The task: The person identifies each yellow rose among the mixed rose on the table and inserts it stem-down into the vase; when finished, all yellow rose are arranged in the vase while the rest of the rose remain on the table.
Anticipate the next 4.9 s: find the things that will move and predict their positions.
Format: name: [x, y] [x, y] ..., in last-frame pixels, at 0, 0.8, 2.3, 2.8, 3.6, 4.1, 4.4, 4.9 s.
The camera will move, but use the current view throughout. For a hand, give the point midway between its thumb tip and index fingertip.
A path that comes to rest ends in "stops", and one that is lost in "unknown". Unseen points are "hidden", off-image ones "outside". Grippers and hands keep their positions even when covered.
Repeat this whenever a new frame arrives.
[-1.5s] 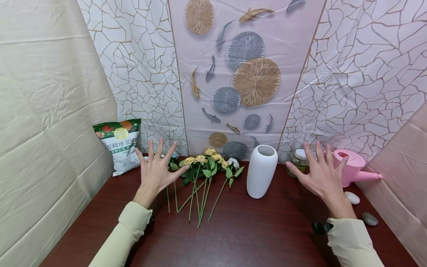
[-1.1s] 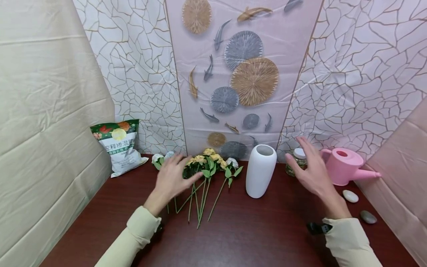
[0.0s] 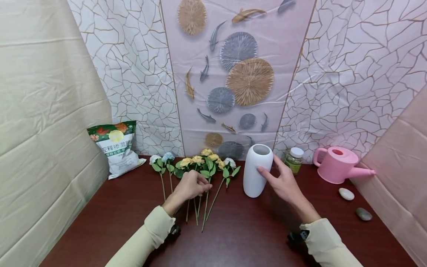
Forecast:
yellow rose: [210, 177] [216, 154] [253, 114] [261, 126] [271, 140] [270, 146] stops
left hand: [215, 186] [221, 169] [259, 126] [264, 139] [266, 145] [258, 142] [241, 145] [209, 164]

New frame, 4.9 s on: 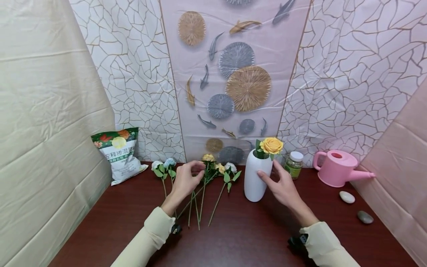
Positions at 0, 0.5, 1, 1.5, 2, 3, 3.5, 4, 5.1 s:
yellow rose: [207, 170] [207, 170] [208, 174] [208, 174] [211, 171] [219, 151] [227, 135] [228, 93] [258, 113]
left hand: [210, 168] [211, 181] [211, 184] [212, 184] [213, 183] [220, 168] [229, 154] [237, 119] [261, 136]

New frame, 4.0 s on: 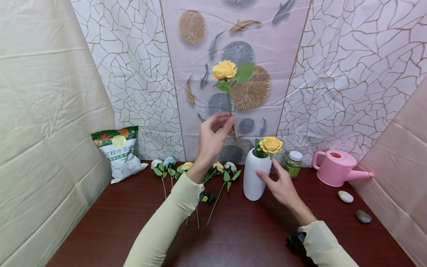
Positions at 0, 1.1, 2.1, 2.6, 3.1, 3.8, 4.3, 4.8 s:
yellow rose: [228, 92] [258, 112] [267, 135] [261, 135] stops
left hand: [237, 118] [261, 135] [262, 146] [260, 147] [233, 153] [202, 175] [200, 182] [201, 184]

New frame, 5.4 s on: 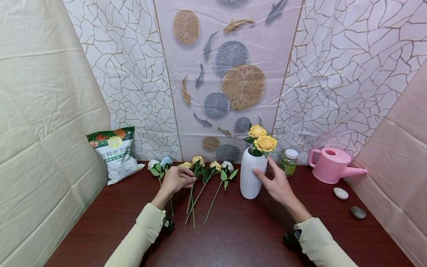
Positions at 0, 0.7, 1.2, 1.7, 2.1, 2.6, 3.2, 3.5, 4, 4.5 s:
yellow rose: [195, 174] [198, 154] [204, 130] [206, 104] [212, 103] [226, 114] [237, 128] [242, 136] [243, 135] [251, 135]
left hand: [199, 176] [202, 164] [212, 143] [220, 118] [226, 116] [237, 126] [247, 138] [250, 144] [249, 140] [256, 142]

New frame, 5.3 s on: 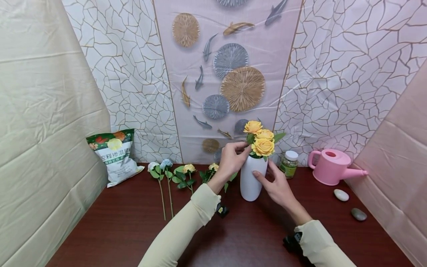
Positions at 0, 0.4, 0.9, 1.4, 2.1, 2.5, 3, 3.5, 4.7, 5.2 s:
yellow rose: [209, 174] [209, 174] [209, 174] [209, 174] [209, 174] [209, 174] [208, 178] [210, 171] [222, 140] [228, 104]
left hand: [256, 145] [245, 146] [216, 161] [210, 175] [210, 183] [209, 184] [209, 186] [211, 179] [226, 151] [233, 121]

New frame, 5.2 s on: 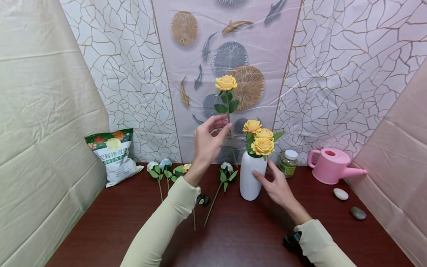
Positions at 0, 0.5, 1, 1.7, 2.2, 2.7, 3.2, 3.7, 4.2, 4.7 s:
yellow rose: [228, 103] [219, 99] [223, 101] [236, 126] [241, 131] [241, 136] [244, 133] stops
left hand: [232, 121] [230, 111] [234, 116] [246, 139] [247, 143] [249, 141] [252, 140] [248, 145] [210, 155] [193, 178]

